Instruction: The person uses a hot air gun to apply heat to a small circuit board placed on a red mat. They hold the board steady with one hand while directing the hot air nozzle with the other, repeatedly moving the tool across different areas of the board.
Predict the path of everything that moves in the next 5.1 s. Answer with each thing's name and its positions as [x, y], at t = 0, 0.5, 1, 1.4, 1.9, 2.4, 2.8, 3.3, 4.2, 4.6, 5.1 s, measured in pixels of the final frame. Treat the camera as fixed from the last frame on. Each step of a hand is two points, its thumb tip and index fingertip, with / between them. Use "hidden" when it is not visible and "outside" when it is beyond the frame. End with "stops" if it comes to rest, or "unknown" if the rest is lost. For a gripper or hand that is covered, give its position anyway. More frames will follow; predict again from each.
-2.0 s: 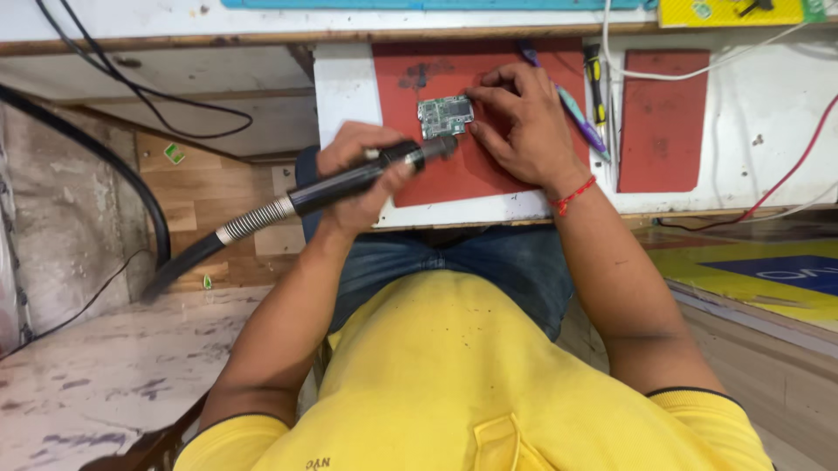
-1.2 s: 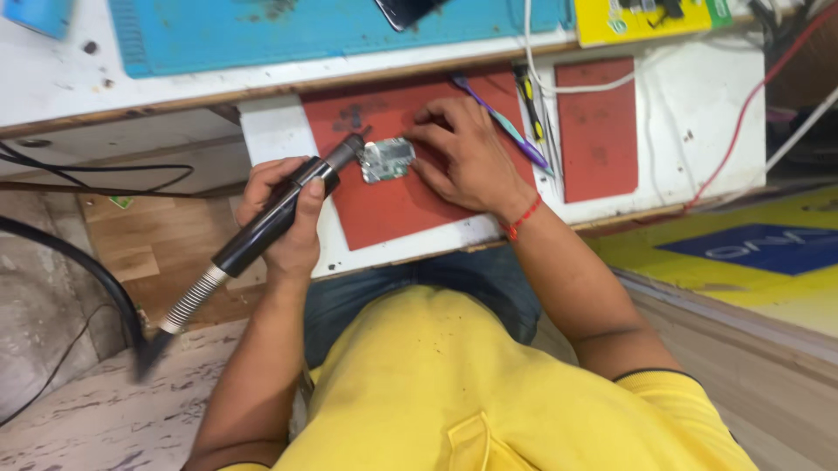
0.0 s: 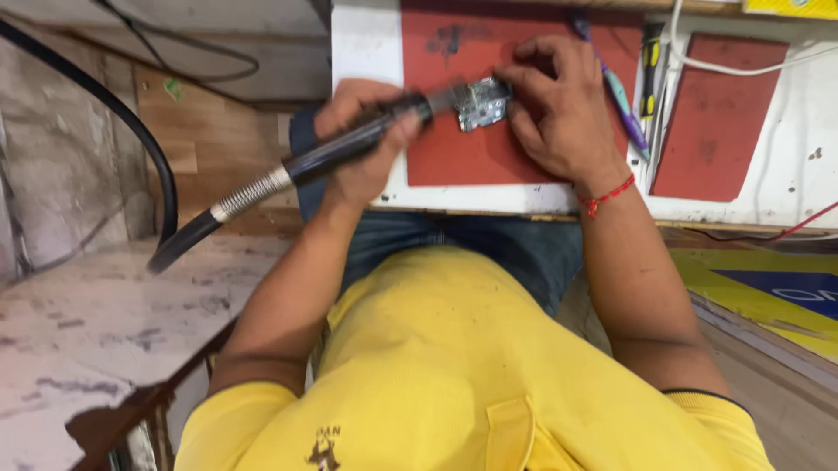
black hot air gun: [354, 141] [355, 135] [351, 131] [363, 165] [361, 165] [353, 163] [354, 153] [355, 151] [347, 136] [354, 147] [350, 144]
small green circuit board: [483, 103] [476, 100] [474, 93] [471, 89] [470, 89] [467, 91] [459, 104] [455, 107] [460, 103] [459, 99] [484, 75]
left hand: [415, 120]/[396, 101] [422, 121]/[400, 95] [418, 123]/[397, 95] [428, 170]/[421, 135] [420, 153]/[404, 120] [410, 148]/[398, 120] [420, 153]/[404, 117] [418, 145]/[398, 110] [419, 135]/[400, 102] [419, 132]/[398, 102] [409, 121]/[388, 93]
right hand: [520, 105]/[508, 76] [511, 102]/[503, 71] [502, 98]/[503, 67] [505, 96]/[501, 60] [502, 100]/[498, 61] [499, 101]/[499, 74] [495, 117]/[490, 85] [485, 117]/[485, 88] [494, 111]/[491, 85] [487, 110]/[488, 78] [515, 85]/[509, 48]

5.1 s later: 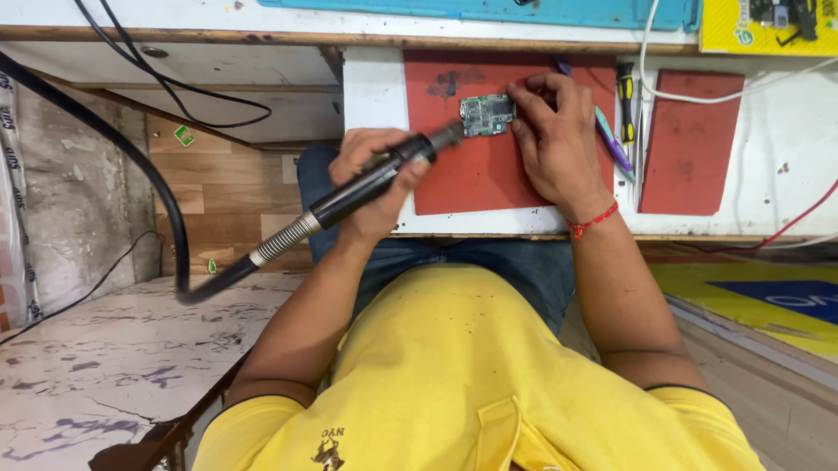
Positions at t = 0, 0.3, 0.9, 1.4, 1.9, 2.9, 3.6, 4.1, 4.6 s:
black hot air gun: [372, 183] [373, 178] [377, 182] [384, 182] [367, 182] [386, 193] stops
small green circuit board: [487, 115] [478, 130] [475, 126] [465, 132] [463, 141] [466, 138] stops
left hand: [426, 161]/[404, 137] [435, 168]/[414, 144] [438, 174]/[421, 145] [443, 175]/[426, 145] [431, 178]/[415, 143] [437, 180]/[419, 154] [444, 186]/[425, 155] [440, 184]/[420, 153] [438, 178]/[421, 150]
right hand: [515, 123]/[508, 92] [508, 139]/[503, 108] [508, 133]/[501, 101] [494, 148]/[488, 113] [495, 146]/[487, 117] [498, 146]/[493, 116] [503, 146]/[498, 114] [500, 146]/[496, 118] [500, 149]/[498, 124]

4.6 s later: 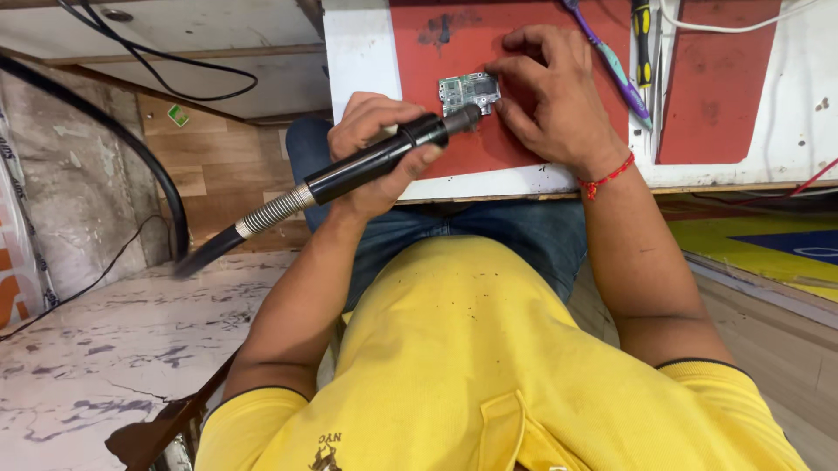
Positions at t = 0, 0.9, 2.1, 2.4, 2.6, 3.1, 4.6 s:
black hot air gun: [373, 160] [374, 157] [357, 145] [377, 155] [369, 149] [373, 151] [380, 151]
left hand: [434, 139]/[414, 109] [435, 147]/[414, 113] [423, 125]/[403, 99] [425, 138]/[410, 110] [430, 136]/[410, 107] [434, 140]/[412, 106] [438, 132]/[414, 95]
right hand: [502, 104]/[498, 74] [506, 104]/[498, 76] [508, 88]/[506, 51] [506, 91]/[504, 54] [506, 90]/[503, 54] [507, 93]/[504, 57] [506, 91]/[501, 61]

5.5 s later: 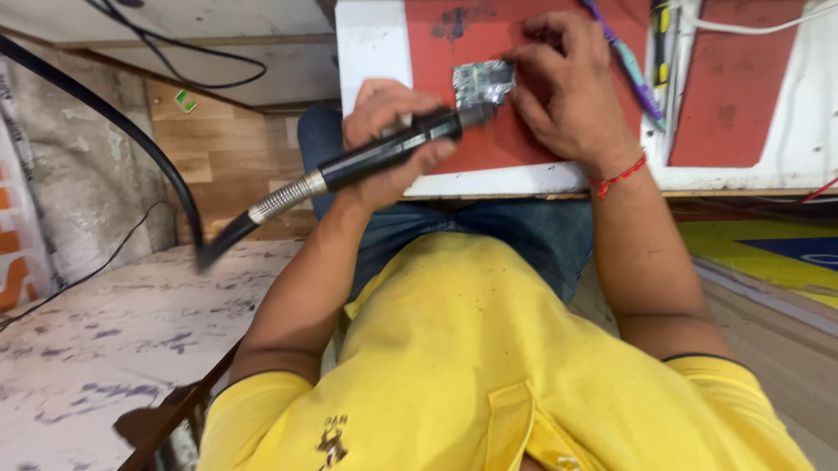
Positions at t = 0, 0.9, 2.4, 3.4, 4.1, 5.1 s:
black hot air gun: [389, 149] [363, 131] [367, 115] [371, 121] [372, 123] [365, 117]
left hand: [451, 145]/[430, 108] [426, 119]/[407, 96] [419, 87]/[402, 67] [431, 102]/[410, 82] [439, 111]/[416, 82] [432, 104]/[419, 84]

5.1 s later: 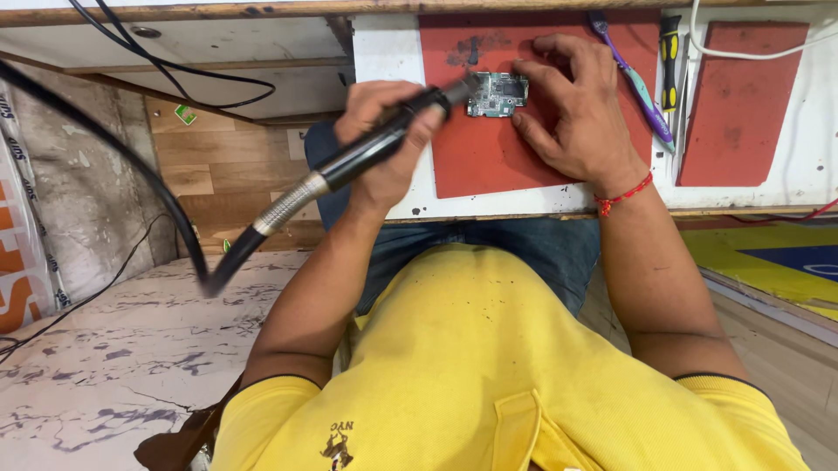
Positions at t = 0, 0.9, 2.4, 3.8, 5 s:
black hot air gun: [381, 140] [380, 148] [392, 155] stops
small green circuit board: [498, 94] [485, 109] [507, 81] [492, 101] [493, 103]
left hand: [448, 128]/[433, 107] [444, 136]/[424, 109] [455, 136]/[433, 107] [463, 151]/[442, 120] [460, 147]/[440, 117]
right hand: [520, 117]/[524, 73] [523, 115]/[518, 84] [542, 97]/[544, 66] [528, 110]/[526, 81] [531, 111]/[527, 85]

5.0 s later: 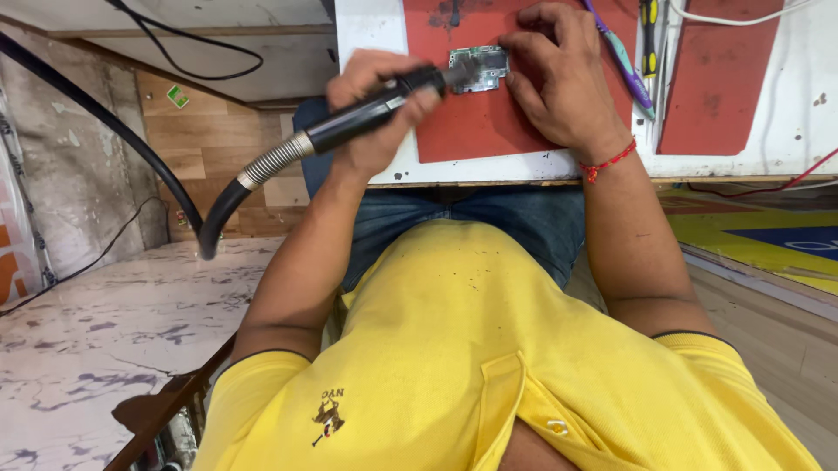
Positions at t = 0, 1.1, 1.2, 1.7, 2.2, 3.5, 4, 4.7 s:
black hot air gun: [373, 111] [360, 128] [372, 135] [359, 137] [368, 133] [376, 138] [359, 135] [367, 130]
small green circuit board: [478, 69] [485, 72] [485, 70] [484, 72] [480, 65] [468, 77] [466, 85] [463, 89]
left hand: [441, 105]/[423, 77] [422, 113]/[403, 91] [428, 117]/[410, 92] [415, 119]/[399, 92] [429, 117]/[406, 89] [436, 126]/[414, 95] [420, 131]/[402, 105] [436, 121]/[414, 89]
right hand: [516, 78]/[511, 49] [511, 94]/[504, 54] [511, 90]/[503, 52] [511, 93]/[502, 55] [507, 88]/[510, 44] [502, 89]/[497, 46] [499, 97]/[494, 64] [498, 95]/[492, 63]

